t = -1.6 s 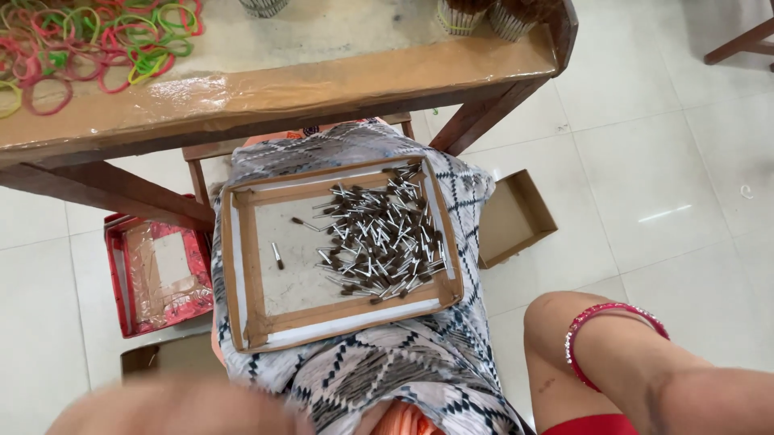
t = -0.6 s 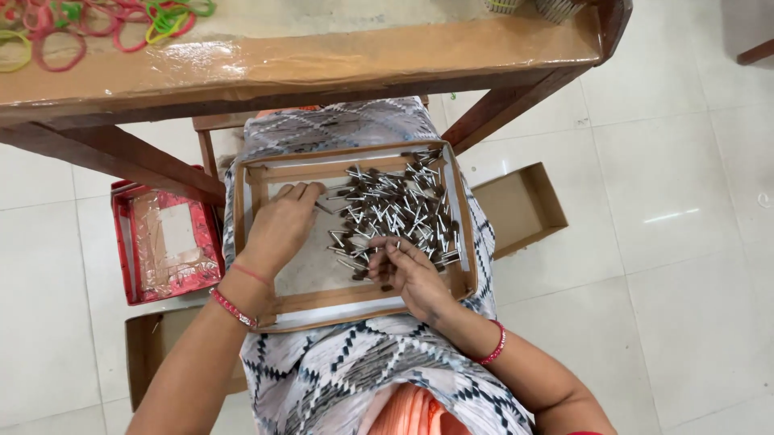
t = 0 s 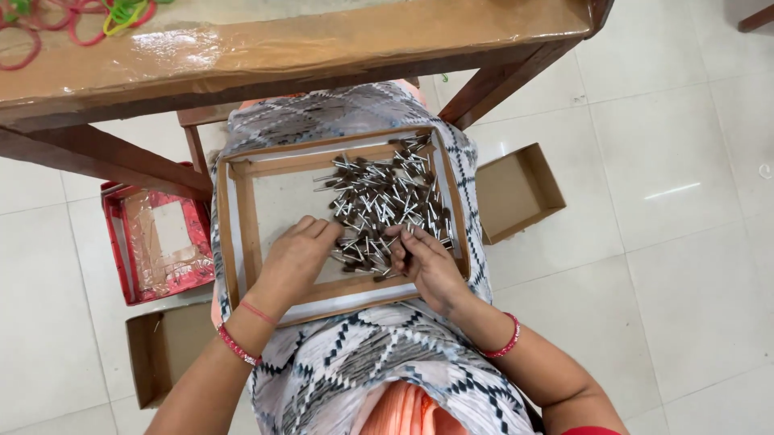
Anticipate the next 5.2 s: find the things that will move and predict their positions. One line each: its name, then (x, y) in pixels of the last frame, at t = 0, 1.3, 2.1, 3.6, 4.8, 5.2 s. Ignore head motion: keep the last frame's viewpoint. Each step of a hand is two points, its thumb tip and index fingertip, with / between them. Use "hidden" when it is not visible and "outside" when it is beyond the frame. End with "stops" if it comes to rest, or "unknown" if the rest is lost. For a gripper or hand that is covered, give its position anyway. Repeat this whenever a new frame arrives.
bunch of small brown-bristled brush heads with metal ferrules: (403, 238) (396, 241) (373, 251) (401, 247) (401, 234) (393, 237)
left hand: (328, 248)/(335, 235) (337, 253)/(332, 235) (363, 282)/(368, 264) (381, 190)/(385, 173) (394, 256)/(385, 239) (376, 237)/(371, 212)
right hand: (407, 235)/(393, 237) (392, 235)/(385, 243) (371, 243)/(355, 245) (394, 247)/(382, 253) (406, 226)/(392, 219) (393, 233)/(381, 229)

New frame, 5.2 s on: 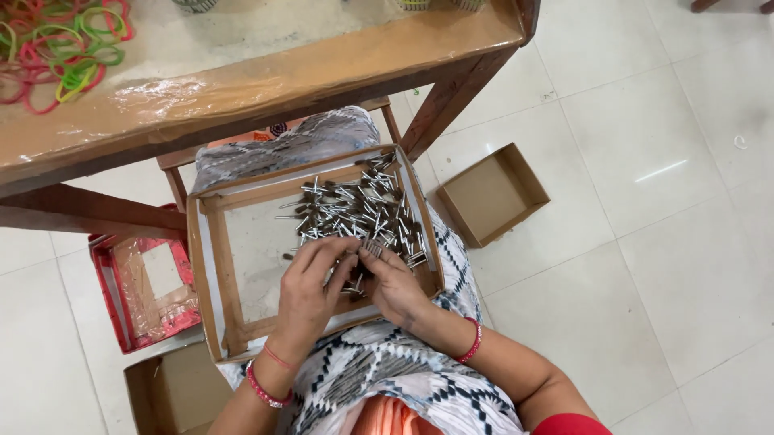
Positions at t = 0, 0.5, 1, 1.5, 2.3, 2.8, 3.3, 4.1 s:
bunch of small brown-bristled brush heads with metal ferrules: (368, 254) (363, 265) (366, 269) (366, 272) (368, 250) (370, 264) (372, 253) (377, 266)
left hand: (346, 257)/(337, 234) (355, 269)/(346, 238) (314, 216)/(307, 206) (355, 286)/(356, 268) (357, 253)/(353, 241) (346, 284)/(354, 263) (346, 284)/(348, 267) (349, 220)/(346, 205)
right hand: (371, 249)/(359, 247) (368, 260)/(355, 260) (360, 268)/(353, 277) (368, 258)/(352, 260) (372, 239)/(360, 234) (370, 246)/(353, 249) (376, 240)/(359, 240) (367, 258)/(359, 264)

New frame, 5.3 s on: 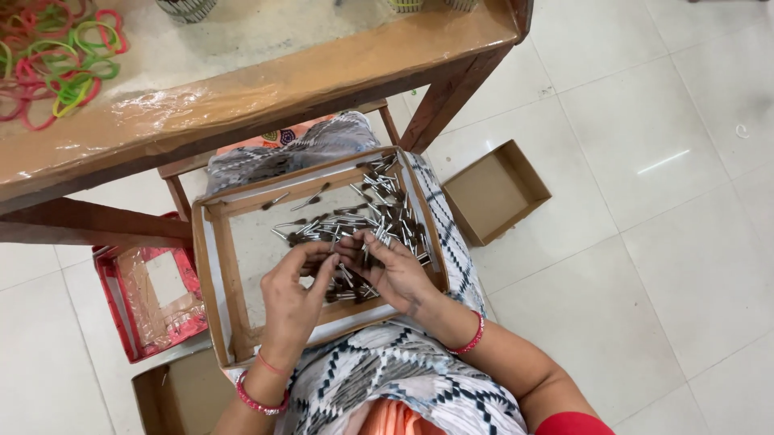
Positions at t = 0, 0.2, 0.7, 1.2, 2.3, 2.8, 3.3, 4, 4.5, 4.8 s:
bunch of small brown-bristled brush heads with metal ferrules: (373, 249) (367, 254) (372, 243) (372, 244) (367, 266) (364, 268) (361, 264) (359, 275) (359, 295) (400, 260)
left hand: (335, 259)/(331, 248) (350, 257)/(343, 243) (353, 270)/(346, 261) (349, 273)/(343, 263) (349, 288)/(357, 269) (299, 246)/(296, 236) (329, 280)/(322, 263) (344, 295)/(347, 279) (368, 321)/(371, 270) (364, 241)/(361, 227)
right hand: (373, 236)/(357, 238) (370, 241)/(358, 239) (377, 230)/(358, 236) (378, 230)/(360, 236) (366, 255)/(354, 258) (361, 258)/(353, 260) (358, 251)/(348, 252) (352, 266)/(340, 276) (348, 292)/(337, 287) (386, 253)/(384, 264)

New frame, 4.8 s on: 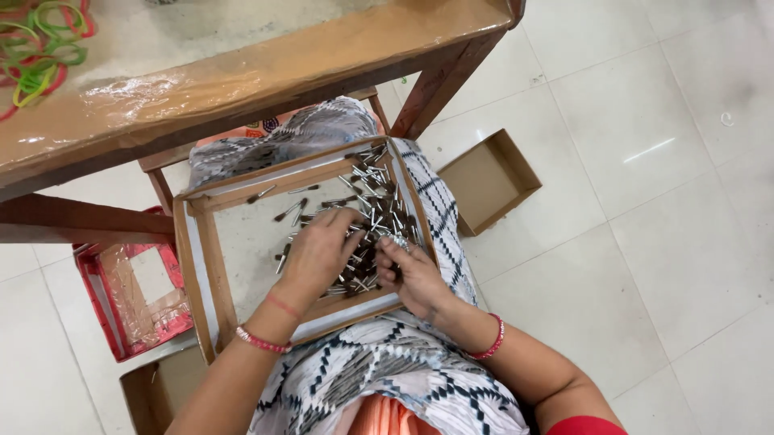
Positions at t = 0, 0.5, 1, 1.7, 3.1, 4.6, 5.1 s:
bunch of small brown-bristled brush heads with metal ferrules: (394, 253) (391, 251) (404, 253) (381, 244) (386, 237) (368, 247) (370, 246)
left hand: (357, 233)/(354, 219) (378, 254)/(372, 244) (374, 214)/(372, 199) (366, 266)/(358, 244) (363, 224)/(368, 208) (346, 239)/(346, 227) (351, 265)/(359, 248)
right hand: (380, 245)/(378, 256) (389, 240)/(377, 240) (396, 245)/(392, 248) (378, 235)/(364, 234) (383, 231)/(367, 235) (361, 244)/(350, 237) (368, 234)/(354, 231)

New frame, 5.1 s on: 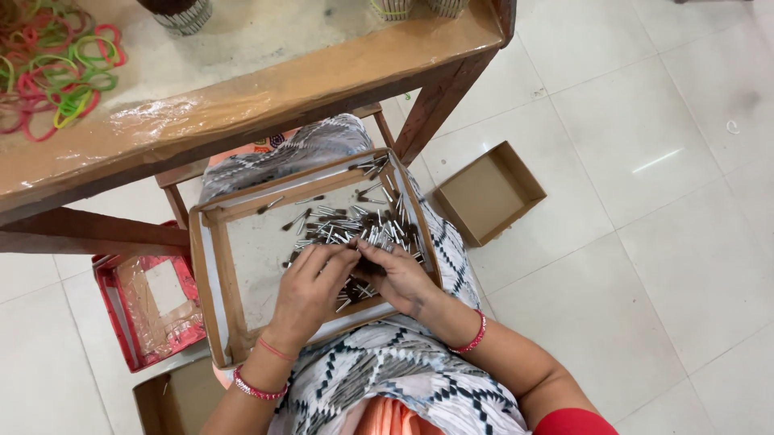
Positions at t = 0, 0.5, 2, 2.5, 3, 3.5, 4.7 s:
bunch of small brown-bristled brush heads with metal ferrules: (369, 255) (356, 262) (372, 257) (380, 236) (377, 246) (390, 235) (384, 261)
left hand: (350, 272)/(357, 256) (328, 269)/(328, 257) (355, 188)/(359, 174) (364, 239)/(358, 221) (361, 198)/(356, 189) (360, 204)/(354, 197) (377, 197)/(390, 186)
right hand: (367, 243)/(353, 241) (352, 257)/(344, 256) (362, 253)/(357, 261) (376, 231)/(366, 227) (371, 245)/(365, 246) (386, 231)/(375, 230) (372, 255)/(368, 262)

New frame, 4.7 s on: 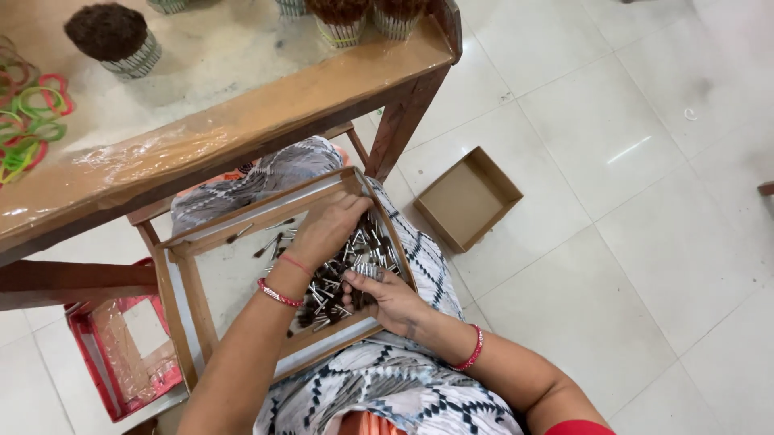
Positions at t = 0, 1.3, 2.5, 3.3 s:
bunch of small brown-bristled brush heads with metal ferrules: (364, 279) (359, 270) (346, 275) (345, 278)
left hand: (353, 215)/(364, 203) (337, 295)/(344, 279) (316, 286)/(315, 272) (325, 287)/(326, 261)
right hand: (352, 274)/(348, 281) (354, 258)/(343, 265) (342, 272)/(332, 266) (340, 282)/(329, 280)

